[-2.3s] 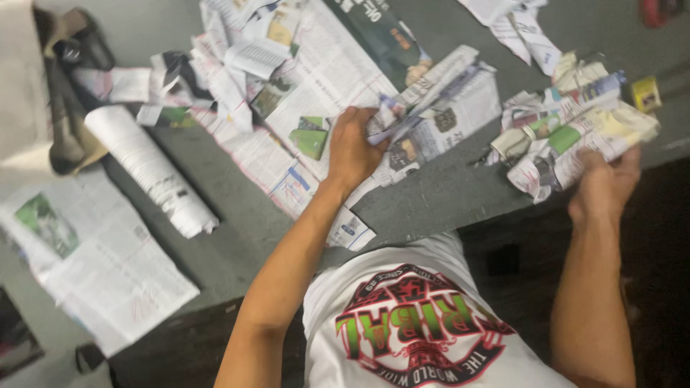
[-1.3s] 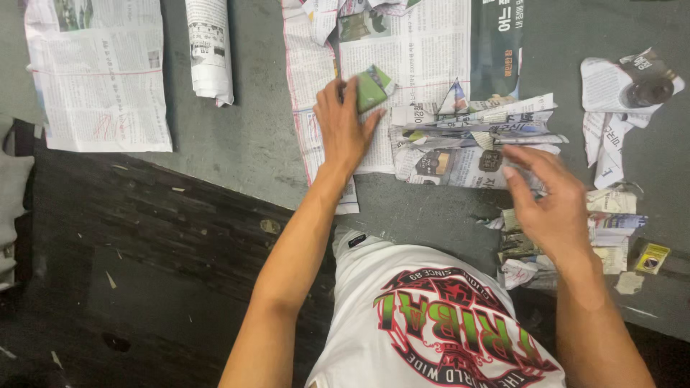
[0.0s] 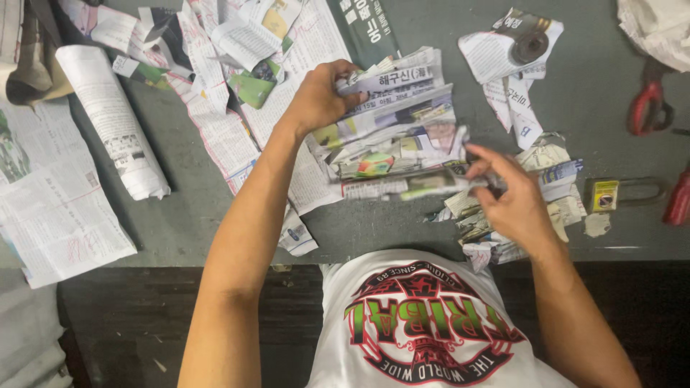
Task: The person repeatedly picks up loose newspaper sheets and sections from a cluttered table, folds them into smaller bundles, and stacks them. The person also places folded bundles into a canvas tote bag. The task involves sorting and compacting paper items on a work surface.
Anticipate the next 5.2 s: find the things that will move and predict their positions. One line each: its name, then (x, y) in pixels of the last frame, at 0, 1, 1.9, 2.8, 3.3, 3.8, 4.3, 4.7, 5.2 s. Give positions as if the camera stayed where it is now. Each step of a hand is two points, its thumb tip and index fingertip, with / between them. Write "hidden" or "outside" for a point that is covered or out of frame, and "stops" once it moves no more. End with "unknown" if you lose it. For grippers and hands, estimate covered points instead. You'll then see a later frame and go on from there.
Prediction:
folded newspaper bundle with red and purple headlines: (394, 129) (398, 132) (384, 130) (360, 108) stops
heap of small newspaper offcuts: (243, 38) (243, 38) (243, 38) (265, 52) (240, 35) (196, 26) (196, 26) (196, 26) outside
newspaper offcut with pink tip: (116, 30) (116, 30) (116, 30) (116, 30) (116, 30) (124, 30) outside outside outside
black and white paper scrap: (164, 32) hidden hidden hidden (160, 50) (151, 32) stops
left hand: (366, 99)/(361, 74) (348, 116)/(357, 94) (372, 205)/(355, 138) (249, 102)/(231, 83) (196, 54)/(171, 37) (145, 47)/(132, 39) outside outside outside
right hand: (479, 191)/(471, 148) (476, 195)/(460, 192) (398, 186)/(390, 152) (404, 176)/(395, 149) (410, 159)/(404, 133) (428, 155)/(424, 131) (394, 96)/(389, 69) outside outside

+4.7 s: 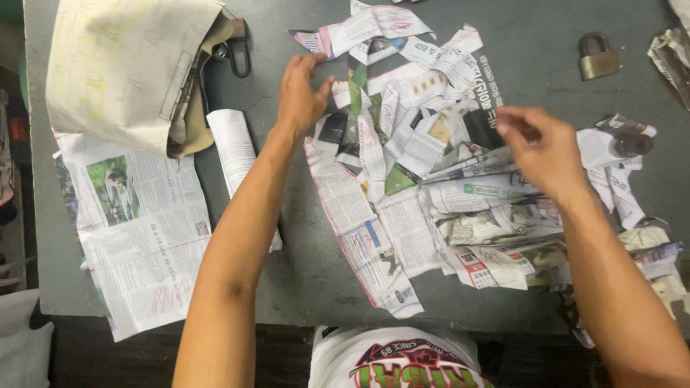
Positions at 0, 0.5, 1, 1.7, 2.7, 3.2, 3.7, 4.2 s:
heap of small newspaper offcuts: (410, 124) (406, 115) (405, 95) (380, 50) (419, 98) stops
black and white paper scrap: (334, 131) (334, 131) (334, 131) (280, 68) (307, 45) stops
pointed newspaper strip outlined in red: (361, 228) (361, 228) (361, 228) (361, 228) (361, 228) (361, 228) (361, 228) (378, 226)
small round metal weight: hidden hidden hidden hidden (221, 45) (257, 38) (465, 24) hidden
left hand: (331, 83)/(325, 59) (350, 79)/(330, 52) (383, 110)/(355, 42) (356, 74)/(344, 13) (257, 62)/(237, 40) (266, 49)/(258, 18) (440, 45)/(469, 20) (352, 178)/(344, 151)
right hand: (501, 130)/(500, 111) (452, 73)/(455, 28) (429, 104)/(436, 40) (413, 135)/(411, 97) (453, 90)/(455, 65) (498, 161)/(497, 137) (551, 254)/(553, 226) (527, 287)/(522, 260)

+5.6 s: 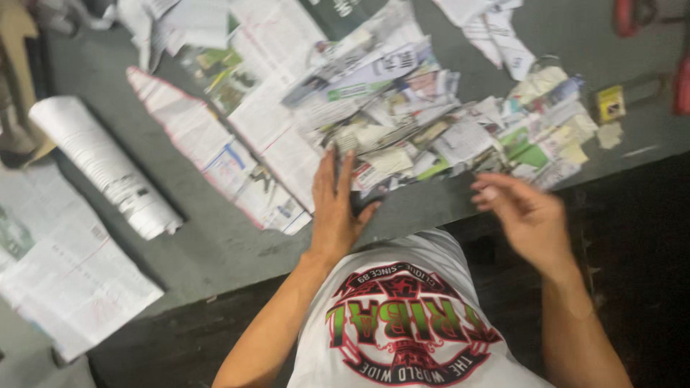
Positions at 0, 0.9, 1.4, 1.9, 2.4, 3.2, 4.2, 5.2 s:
folded newspaper bundle with red and purple headlines: (377, 108) (367, 20) (371, 39) stops
crumpled yellowed newspaper bundle with green photo: (534, 135) (497, 138) (478, 152) (492, 154) (493, 182) (482, 195) (492, 192) (490, 187)
left hand: (376, 207)/(351, 154) (300, 61)/(313, 22) (411, 177)/(402, 142) (478, 171)/(466, 113) (441, 189)/(460, 164) (436, 198)/(451, 183) (433, 197)/(455, 179) (436, 193)/(457, 178)
right hand: (490, 195)/(486, 177) (507, 182)/(543, 160) (480, 207)/(478, 201) (498, 120)/(508, 84) (526, 175)/(521, 162) (495, 216)/(479, 191) (500, 145)/(478, 115) (508, 48)/(508, 40)

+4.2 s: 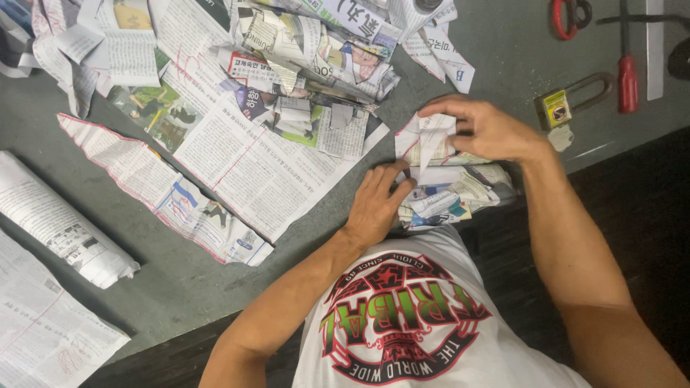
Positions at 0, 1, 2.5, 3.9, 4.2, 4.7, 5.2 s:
folded newspaper bundle with red and purple headlines: (313, 59) (313, 59) (313, 59) (313, 59) (313, 59) (291, 61) (260, 82)
crumpled yellowed newspaper bundle with green photo: (451, 189) (449, 184) (452, 153) (437, 159) (427, 152) stops
left hand: (396, 201)/(412, 180) (398, 197)/(414, 180) (406, 175)/(398, 148) (375, 193)/(348, 147) (304, 140)/(276, 129) (287, 122)/(272, 112) (237, 162)/(187, 151)
right hand: (450, 142)/(422, 116) (442, 48)/(441, 40) (466, 176)/(467, 156) (408, 166)/(405, 136) (351, 122)/(343, 72) (328, 143)/(315, 114) (338, 103)/(338, 93)

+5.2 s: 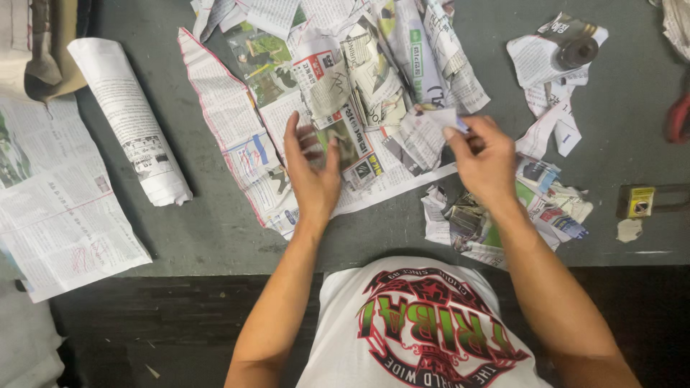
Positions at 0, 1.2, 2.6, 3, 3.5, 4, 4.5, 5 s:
pointed newspaper strip outlined in red: (239, 140) (239, 140) (239, 140) (239, 140) (239, 140) (239, 140) (239, 140) (256, 144)
long newspaper strip with dark portrait ad: (426, 138) (459, 113) (414, 110) (520, 125) (507, 150) (469, 195) (486, 181) (513, 176)
left hand: (332, 143)/(295, 114) (360, 105)/(357, 90) (247, 121)/(242, 120) (389, 183)/(380, 161) (435, 213)/(427, 206) (445, 234)/(439, 218) (434, 224)/(448, 185) (211, 86)/(174, 73)
right hand: (448, 132)/(452, 122) (558, 98)/(560, 82) (558, 106)/(557, 100) (654, 121)/(639, 118) (585, 169)/(580, 172) (449, 229)/(449, 209) (465, 215)/(473, 179) (512, 190)/(519, 176)

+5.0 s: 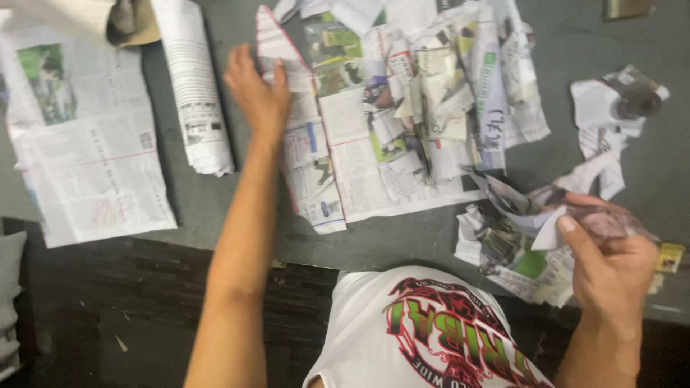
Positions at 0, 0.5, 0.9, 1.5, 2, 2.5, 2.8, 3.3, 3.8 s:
folded newspaper bundle with red and purple headlines: (453, 92) (453, 92) (453, 92) (453, 92) (453, 92) (455, 76) (440, 84) stops
pointed newspaper strip outlined in red: (304, 129) (290, 121) (308, 92) (334, 100) (331, 106) (317, 112) stops
long newspaper strip with dark portrait ad: (561, 210) (564, 207) (566, 206) (582, 182) (574, 157) (564, 163) stops
left hand: (279, 63)/(249, 42) (280, 57)/(271, 50) (283, 44)/(273, 2) (313, 48)/(312, 20) (300, 59)/(299, 34) (443, 116)/(455, 77) (441, 133)/(414, 79) (399, 112)/(372, 66) (382, 108)/(363, 59)
right hand: (563, 223)/(572, 211) (569, 219)/(578, 202) (582, 216)/(591, 195) (643, 191)/(684, 161) (666, 139)/outside (459, 135)/(460, 108) (459, 113)/(477, 80) (466, 92)/(472, 95) (488, 96)/(494, 99)

